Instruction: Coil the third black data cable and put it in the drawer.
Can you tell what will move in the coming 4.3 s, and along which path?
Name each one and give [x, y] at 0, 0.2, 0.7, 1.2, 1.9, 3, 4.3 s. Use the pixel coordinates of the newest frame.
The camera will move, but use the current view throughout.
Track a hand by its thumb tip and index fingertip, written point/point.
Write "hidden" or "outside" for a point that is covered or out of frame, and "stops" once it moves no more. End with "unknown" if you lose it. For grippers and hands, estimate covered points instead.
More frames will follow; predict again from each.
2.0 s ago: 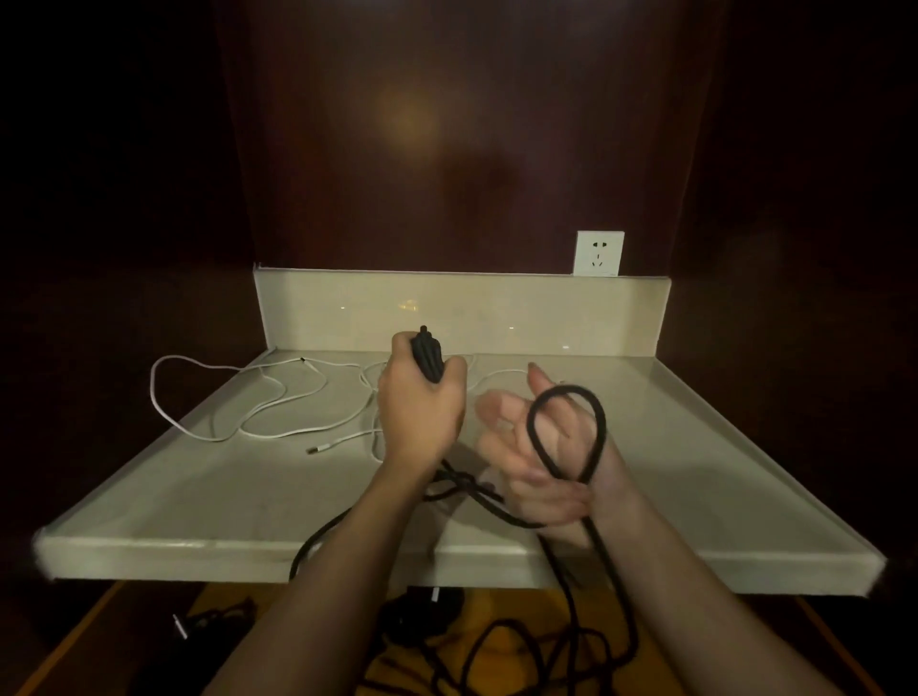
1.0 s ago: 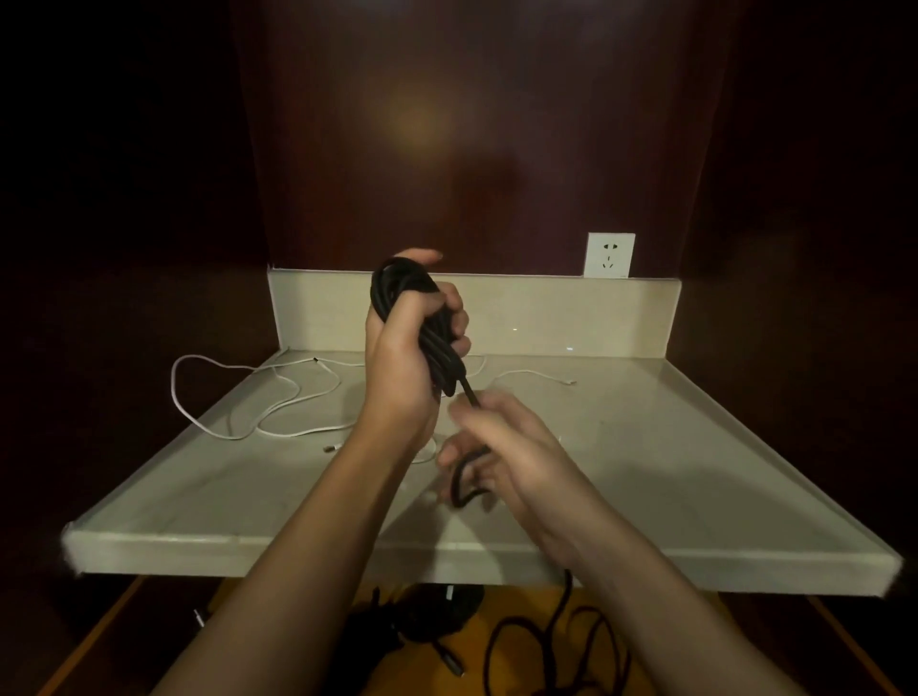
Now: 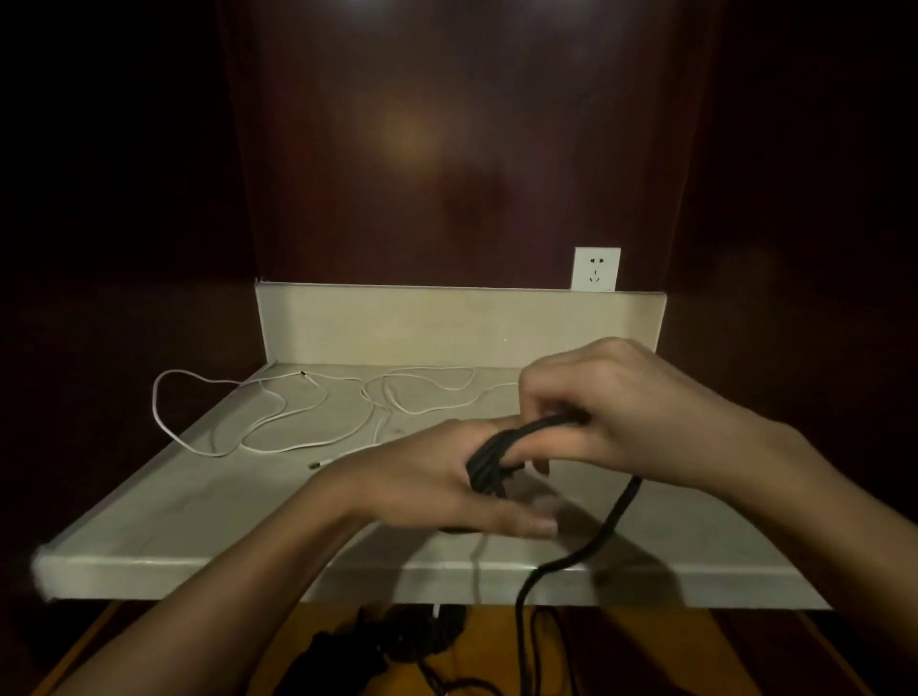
black braided data cable: [488, 468] [484, 450] [495, 446] [487, 404] [453, 322] [500, 427] [466, 394]
left hand: [546, 511]/[568, 485] [506, 494]/[540, 463] [503, 423]/[545, 405] [474, 361]/[533, 336] [443, 304]/[426, 273] [535, 448]/[571, 419] [458, 349]/[507, 339]
right hand: [497, 447]/[537, 427] [519, 438]/[524, 420] [530, 391]/[556, 361] [536, 402]/[531, 378] [474, 443]/[470, 436] [512, 382]/[540, 370] [521, 351]/[521, 361]

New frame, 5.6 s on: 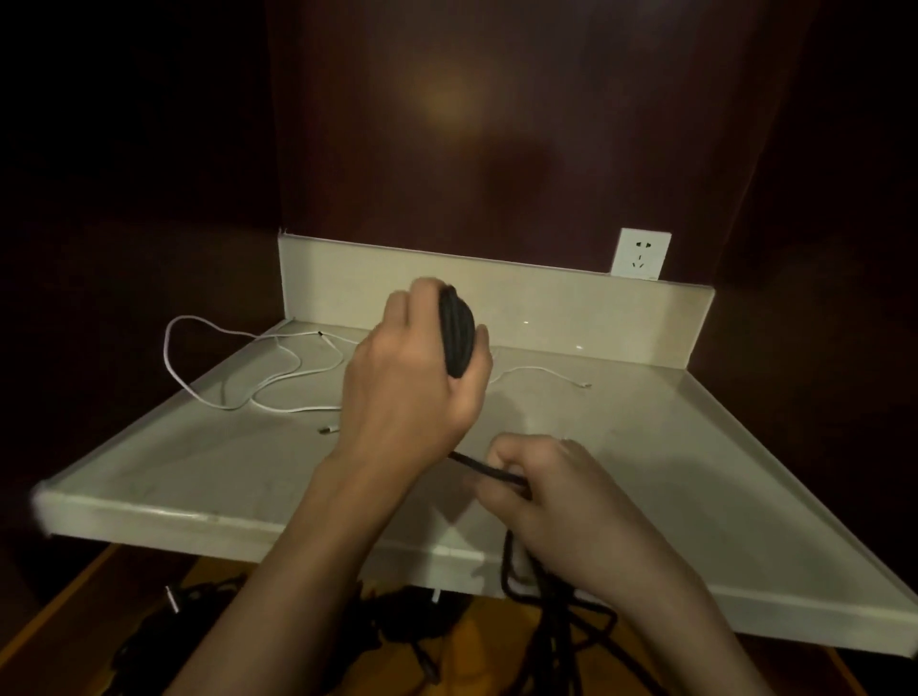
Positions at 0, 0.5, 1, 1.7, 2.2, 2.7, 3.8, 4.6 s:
black braided data cable: [456, 337] [433, 418] [467, 454] [464, 371] [464, 327] [493, 331] [513, 310] [532, 369]
left hand: [484, 330]/[446, 301] [472, 422]/[443, 420] [491, 498]/[476, 470] [514, 322]/[563, 350] [463, 260]/[507, 276] [484, 264]/[519, 283] [479, 249]/[540, 251] [563, 380]/[553, 337]
right hand: [464, 475]/[496, 502] [462, 492]/[457, 476] [497, 459]/[519, 432] [544, 372]/[490, 327] [583, 418]/[541, 357] [544, 323]/[529, 295] [532, 372]/[516, 361] [548, 474]/[556, 497]

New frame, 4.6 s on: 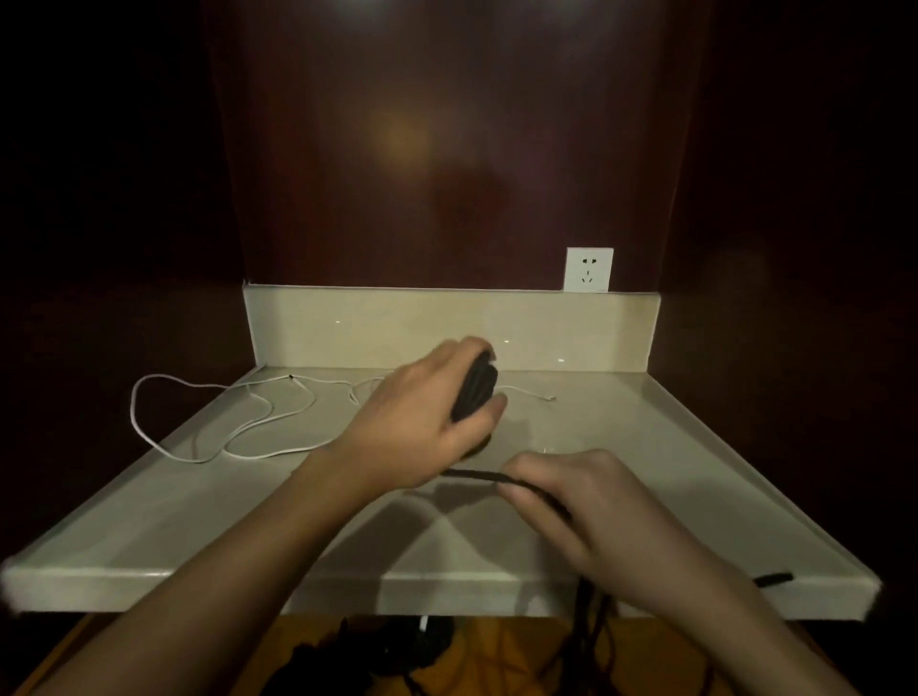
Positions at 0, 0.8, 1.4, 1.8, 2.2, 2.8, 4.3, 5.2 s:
black braided data cable: [475, 390] [469, 475] [491, 382] [476, 364] [436, 388] [417, 370] [523, 539] [453, 414]
left hand: [504, 396]/[494, 358] [502, 457]/[530, 437] [493, 335]/[520, 347] [451, 327]/[501, 315] [411, 348]/[462, 322] [449, 352]/[410, 299] [564, 533]/[600, 510] [440, 364]/[497, 337]
right hand: [494, 485]/[507, 505] [487, 402]/[515, 394] [531, 361]/[524, 355] [492, 390]/[508, 342] [481, 428]/[491, 360] [474, 480]/[469, 480] [536, 457]/[572, 448] [475, 489]/[466, 456]

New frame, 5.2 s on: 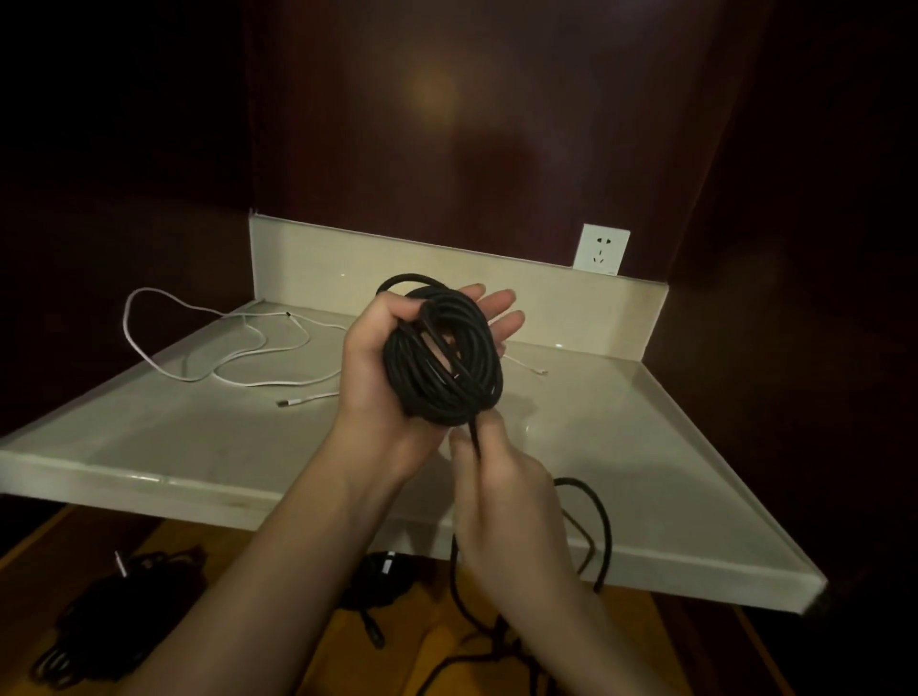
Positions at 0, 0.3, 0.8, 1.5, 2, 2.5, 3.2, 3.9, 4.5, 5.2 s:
black braided data cable: [442, 359] [396, 331] [406, 328] [391, 310] [481, 412] [492, 447] [491, 484] [409, 405] [343, 375] [390, 401]
left hand: [435, 305]/[497, 289] [377, 271]/[417, 253] [388, 273]/[410, 249] [428, 287]/[398, 244] [525, 401]/[525, 381] [534, 447]/[497, 434] [542, 465]/[546, 470] [453, 372]/[453, 375] [367, 338]/[386, 326] [423, 376]/[439, 351]
right hand: [452, 432]/[449, 404] [479, 437]/[457, 459] [475, 495]/[486, 537] [442, 468]/[439, 485] [479, 456]/[512, 436] [552, 449]/[552, 432] [555, 366]/[552, 352] [559, 410]/[533, 385] [639, 425]/[616, 406] [497, 332]/[507, 281]

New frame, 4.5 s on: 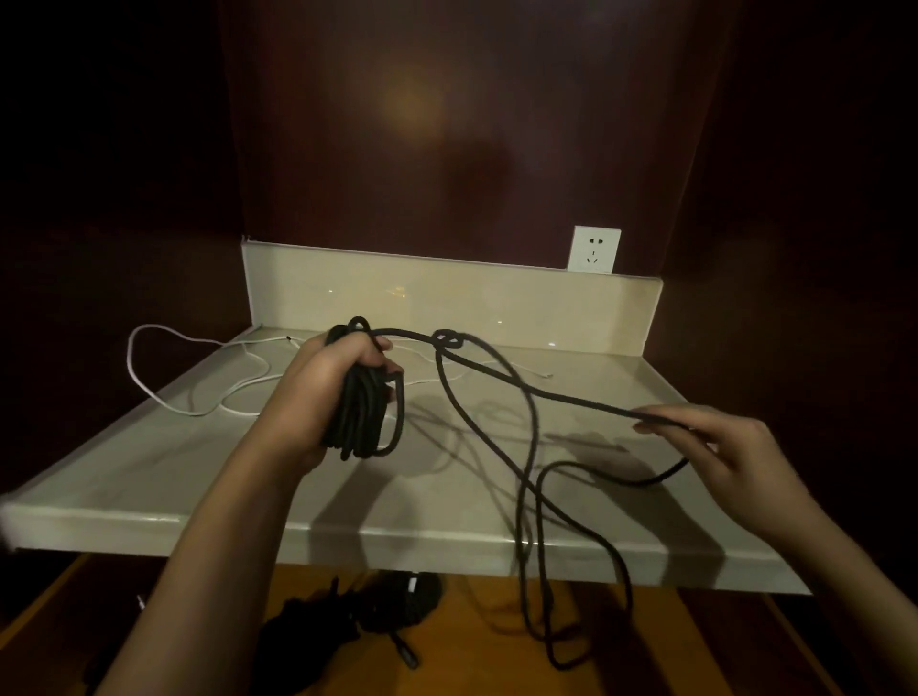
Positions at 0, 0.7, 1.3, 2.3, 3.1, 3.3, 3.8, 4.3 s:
black braided data cable: [360, 399] [415, 423] [456, 395] [461, 436] [433, 447] [435, 445] [428, 435] [445, 430]
left hand: [382, 361]/[398, 346] [445, 395]/[457, 368] [490, 416]/[466, 352] [494, 387]/[489, 355] [444, 394]/[483, 389] [441, 398]/[494, 387] [431, 380]/[482, 362] [446, 382]/[456, 340]
right hand: [657, 423]/[632, 407] [516, 345]/[520, 294] [543, 307]/[554, 335] [496, 387]/[476, 370] [431, 404]/[411, 433] [467, 403]/[416, 439] [486, 438]/[441, 537] [399, 514]/[441, 376]

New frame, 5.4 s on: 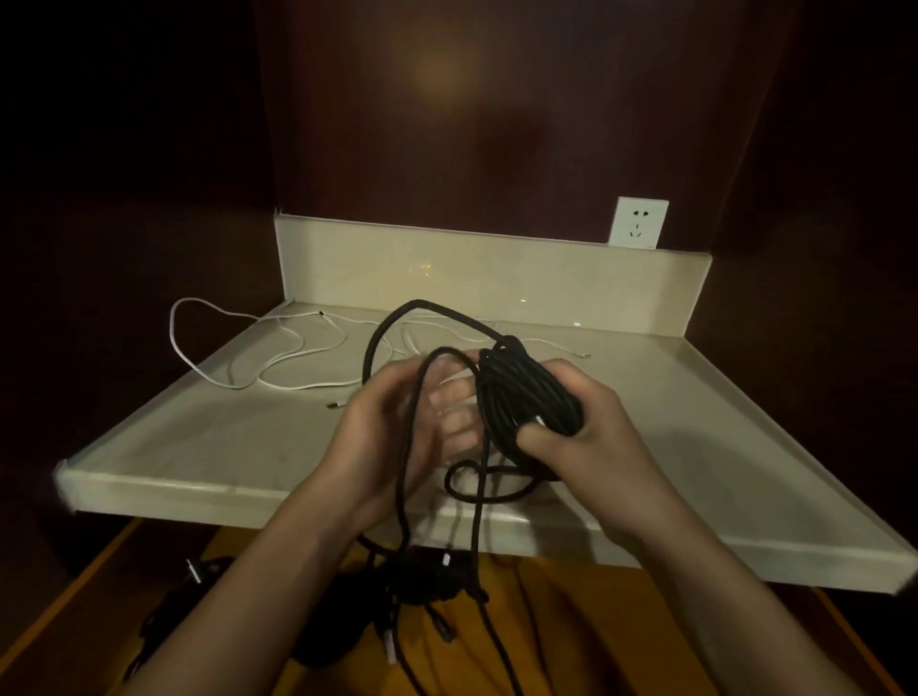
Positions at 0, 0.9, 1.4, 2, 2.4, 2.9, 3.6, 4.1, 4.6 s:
black braided data cable: [522, 405] [553, 376] [526, 418] [507, 467] [500, 401] [487, 340] [433, 334] [467, 362] [458, 368]
left hand: [436, 359]/[488, 361] [585, 427]/[588, 276] [546, 470]/[573, 428] [546, 460]/[601, 439] [549, 381]/[572, 359] [514, 301]/[518, 242] [455, 286]/[435, 248] [500, 330]/[485, 293] [437, 293]/[486, 290]
right hand: [516, 431]/[504, 390] [534, 402]/[533, 330] [514, 449]/[534, 389] [508, 454]/[493, 389] [534, 380]/[549, 299] [617, 284]/[588, 308] [526, 449]/[503, 485] [431, 428]/[467, 360] [480, 386]/[446, 390]

